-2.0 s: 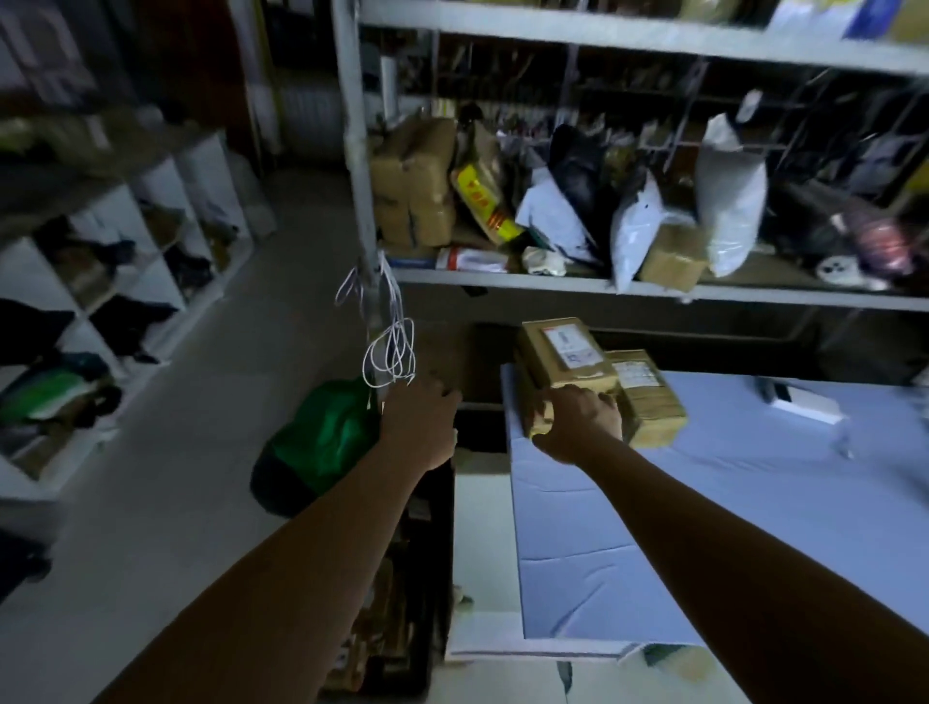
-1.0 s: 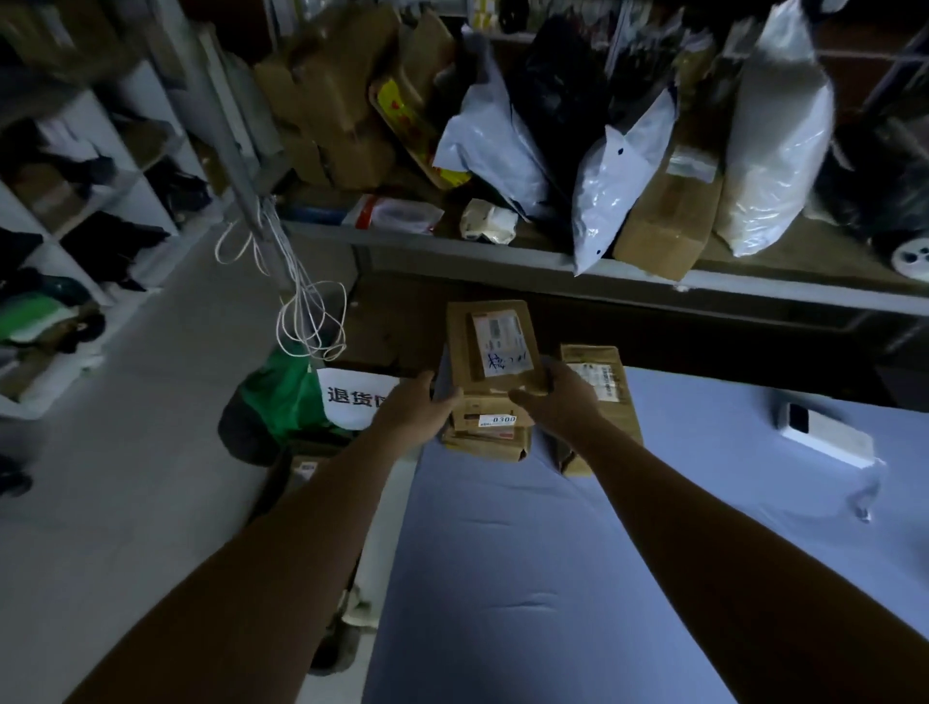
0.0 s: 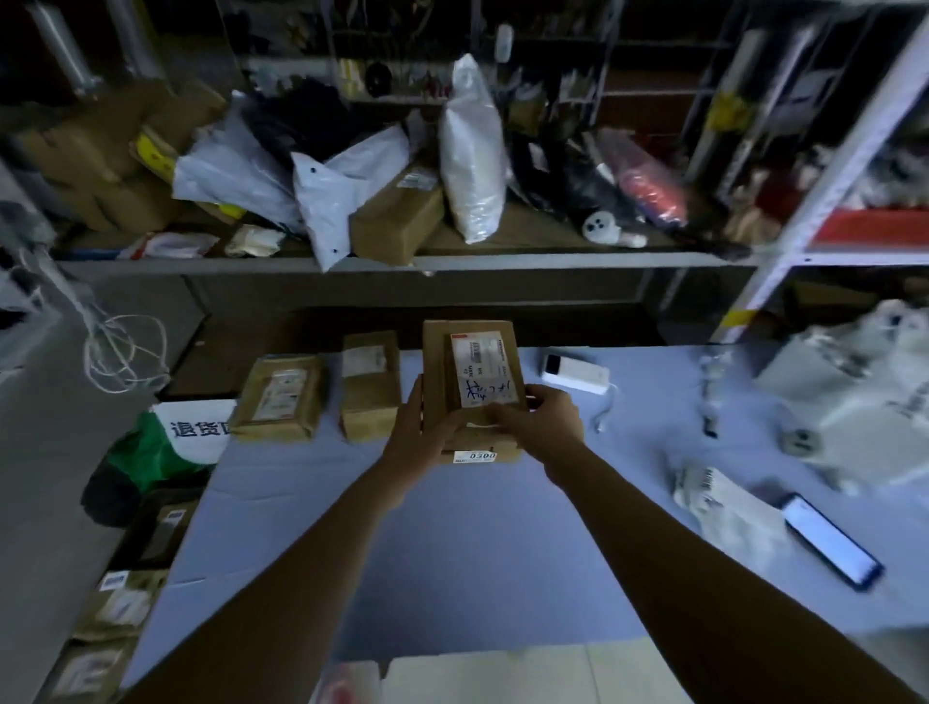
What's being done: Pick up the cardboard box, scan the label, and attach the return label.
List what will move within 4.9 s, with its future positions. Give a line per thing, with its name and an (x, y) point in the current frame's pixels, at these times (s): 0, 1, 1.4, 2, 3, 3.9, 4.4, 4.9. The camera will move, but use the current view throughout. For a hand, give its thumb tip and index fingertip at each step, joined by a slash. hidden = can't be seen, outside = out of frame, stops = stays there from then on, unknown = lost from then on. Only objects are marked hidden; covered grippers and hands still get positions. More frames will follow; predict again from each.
cardboard box with blue handwriting on its label: (472, 380) (658, 478) (674, 478) (683, 481) (704, 471) (658, 474) (670, 471) (660, 466)
black smartphone: (832, 540) (832, 540) (834, 552) (827, 526) (844, 487) (853, 540) (842, 518) (842, 518)
white strip of return labels: (729, 511) (729, 511) (729, 511) (729, 511) (729, 511) (729, 511) (721, 514) (741, 534)
left hand: (478, 407)/(452, 378) (682, 513)/(621, 482) (714, 515)/(633, 496) (720, 531)/(652, 512) (745, 528)/(669, 493) (689, 507)/(630, 493) (708, 501)/(678, 484) (714, 480)/(707, 481)
right hand: (490, 404)/(504, 392) (734, 478)/(736, 468) (787, 532)/(792, 486) (788, 523)/(801, 494) (815, 516)/(785, 445) (800, 540)/(804, 499) (754, 466)/(732, 469) (717, 500)/(710, 484)

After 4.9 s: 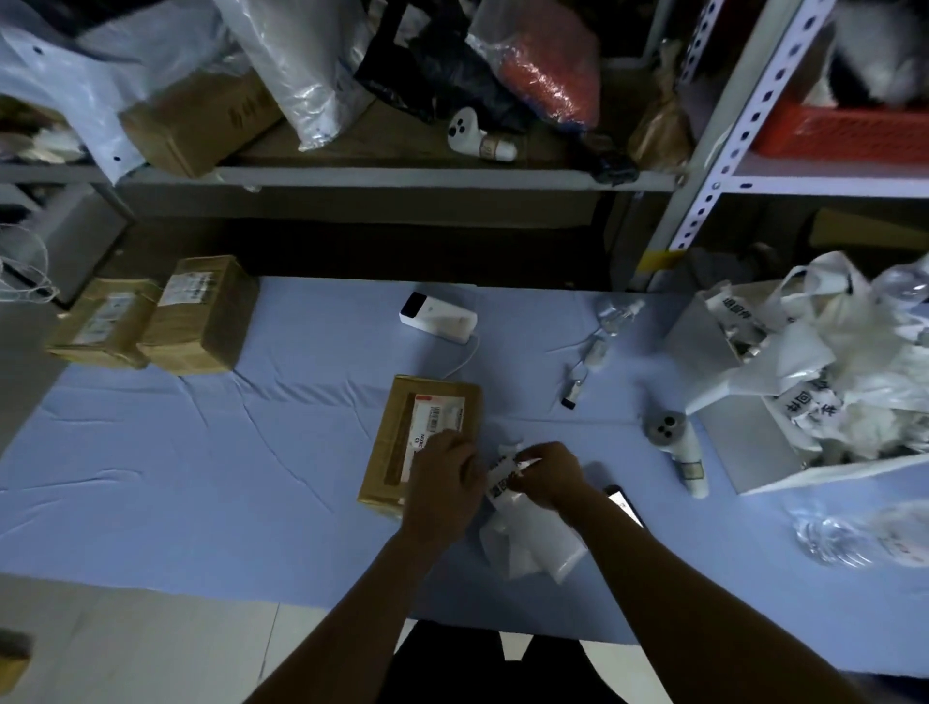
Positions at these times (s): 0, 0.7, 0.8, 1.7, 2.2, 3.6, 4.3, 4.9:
cardboard box with blue handwriting on its label: (420, 440) (420, 440) (420, 440) (420, 440) (420, 440) (350, 453) outside outside
white strip of return labels: (530, 520) (522, 516) (525, 513) (546, 505) stops
white return label sticker: hidden hidden hidden (430, 425) (399, 477) (306, 504) outside outside
left hand: (480, 464)/(477, 463) (504, 460)/(503, 452) (504, 463)/(503, 461) (441, 459)/(401, 425) (379, 473)/(380, 478) (323, 507)/(318, 478) outside outside
right hand: (502, 482)/(518, 460) (509, 466)/(517, 425) (513, 467)/(515, 427) (443, 423)/(452, 391) (415, 480)/(427, 454) (343, 500)/(370, 461) outside outside

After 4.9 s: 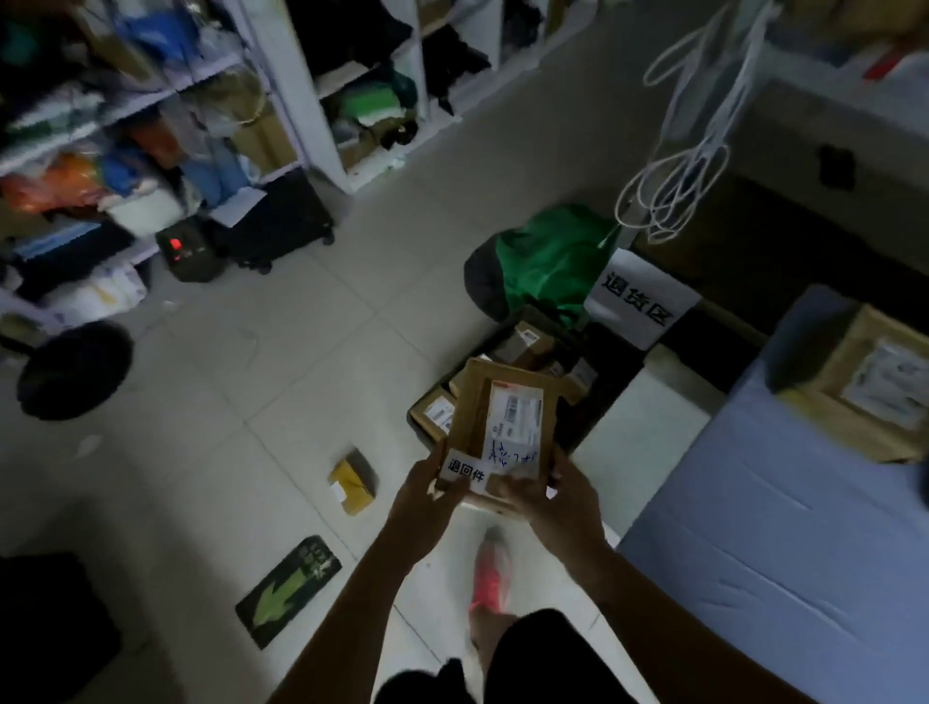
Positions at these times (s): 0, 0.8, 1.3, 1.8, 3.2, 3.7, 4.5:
cardboard box with blue handwriting on its label: (502, 430) (533, 328) (523, 339) (525, 343) (525, 343) (525, 343) hidden
white return label sticker: (466, 470) (506, 326) (503, 333) hidden (517, 347) (517, 347) hidden
left hand: (471, 474)/(456, 447) (503, 334)/(507, 330) (499, 342)/(502, 332) (559, 245)/(579, 217) outside outside outside
right hand: (499, 486)/(517, 459) (524, 341)/(540, 334) (525, 352)/(535, 344) (604, 299)/(620, 280) outside outside outside

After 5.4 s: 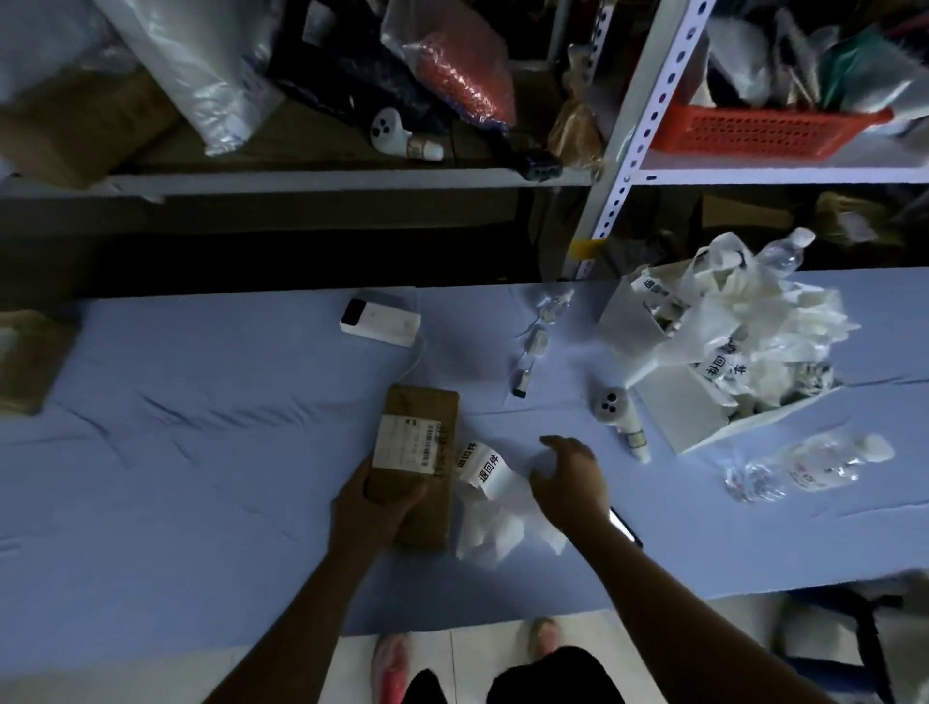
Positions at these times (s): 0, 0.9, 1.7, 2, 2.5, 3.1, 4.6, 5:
tall narrow cardboard box: (412, 462) (422, 469) (423, 434) (418, 434) (413, 432) (417, 425) (405, 426) (405, 426)
black smartphone: (623, 528) (557, 440) (562, 451) (577, 475) (570, 493) (579, 478) stops
white strip of return labels: (501, 504) (501, 504) (501, 504) (501, 504) (501, 504) (481, 509) stops
left hand: (428, 489)/(388, 451) (440, 489)/(395, 462) (436, 451)/(383, 417) (429, 450)/(376, 419) (424, 443)/(374, 431) (435, 449)/(412, 419) (471, 467)/(467, 452) (469, 468)/(462, 452)
right hand: (534, 469)/(542, 439) (543, 453)/(559, 412) (545, 482)/(548, 412) (541, 487)/(565, 427) (542, 491)/(566, 445) (492, 469)/(489, 428) (489, 461)/(476, 436) (481, 462)/(473, 438)

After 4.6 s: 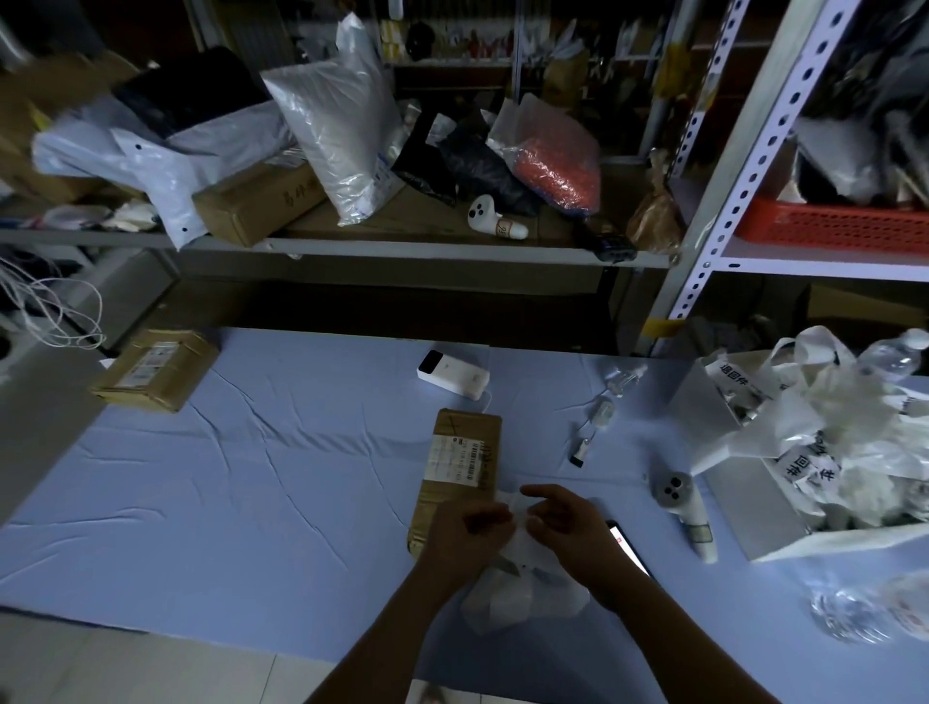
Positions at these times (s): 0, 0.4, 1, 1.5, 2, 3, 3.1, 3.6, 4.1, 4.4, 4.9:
tall narrow cardboard box: (457, 472) (457, 472) (457, 472) (457, 472) (457, 472) (457, 472) (457, 472) (454, 478) (433, 492) (287, 522) outside
white strip of return labels: (523, 569) (520, 571) (523, 569) (518, 572) (529, 579) (536, 589) stops
white return label sticker: hidden hidden hidden hidden (475, 476) (445, 506) (447, 509) (443, 509) (418, 523) (272, 566) outside
left hand: (512, 524)/(511, 509) (509, 524)/(505, 508) (522, 529)/(513, 504) (512, 522)/(514, 501) (455, 472)/(453, 480) (440, 500)/(441, 488) (440, 504)/(444, 495) (434, 523)/(435, 500) (405, 515)/(405, 496) (253, 570)/(251, 540) outside
right hand: (529, 522)/(520, 493) (522, 521)/(517, 495) (536, 519)/(535, 499) (541, 532)/(547, 515) (539, 503)/(548, 497) (462, 502)/(470, 491) (462, 503)/(472, 493) (460, 503)/(481, 507) (439, 540)/(441, 524) (308, 572)/(308, 559) outside

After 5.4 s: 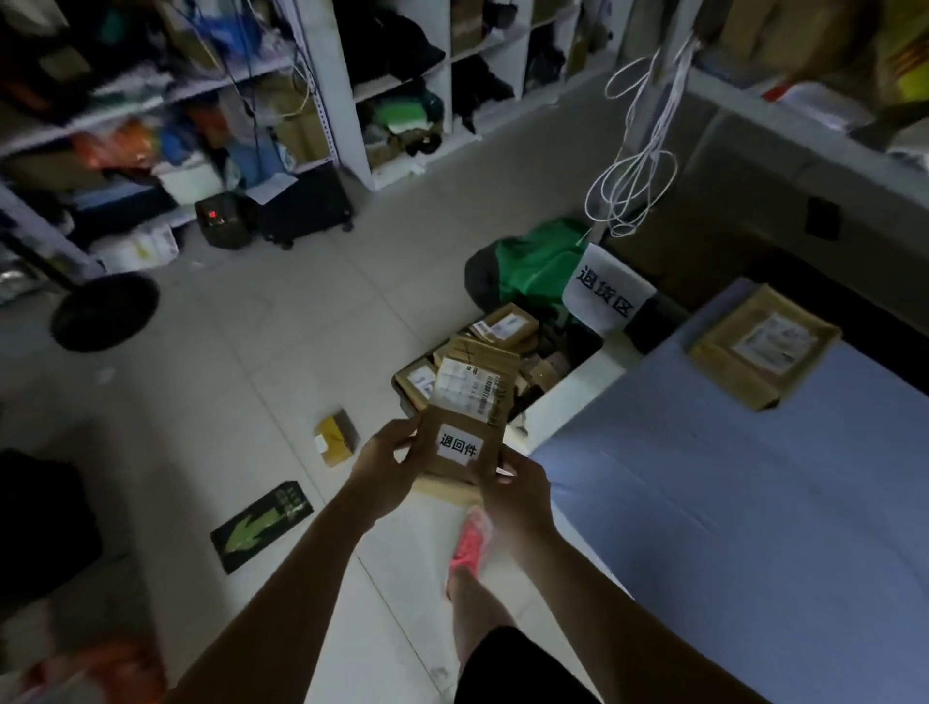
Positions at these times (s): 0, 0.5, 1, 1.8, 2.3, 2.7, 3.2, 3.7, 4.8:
tall narrow cardboard box: (466, 412) (509, 321) (538, 347) (538, 332) (538, 332) (538, 332) (538, 332) (538, 332) hidden
flat cardboard box with handwritten numbers: (764, 345) (764, 345) (764, 345) (764, 345) (764, 345) (764, 345) (760, 345) (818, 347) outside
white return label sticker: (457, 444) (498, 333) (530, 354) hidden hidden hidden (568, 317) (568, 317) hidden
left hand: (436, 437)/(434, 418) (489, 322)/(491, 316) (517, 352)/(524, 338) (529, 305)/(546, 284) (650, 296)/(686, 270) (722, 341)/(753, 311) (752, 334)/(730, 318) (808, 348)/(802, 323) outside
right hand: (471, 456)/(477, 454) (494, 341)/(505, 339) (521, 353)/(537, 354) (539, 328)/(555, 322) (703, 368)/(744, 345) (820, 437)/(877, 407) (794, 371)/(829, 378) (847, 376)/(873, 361) outside

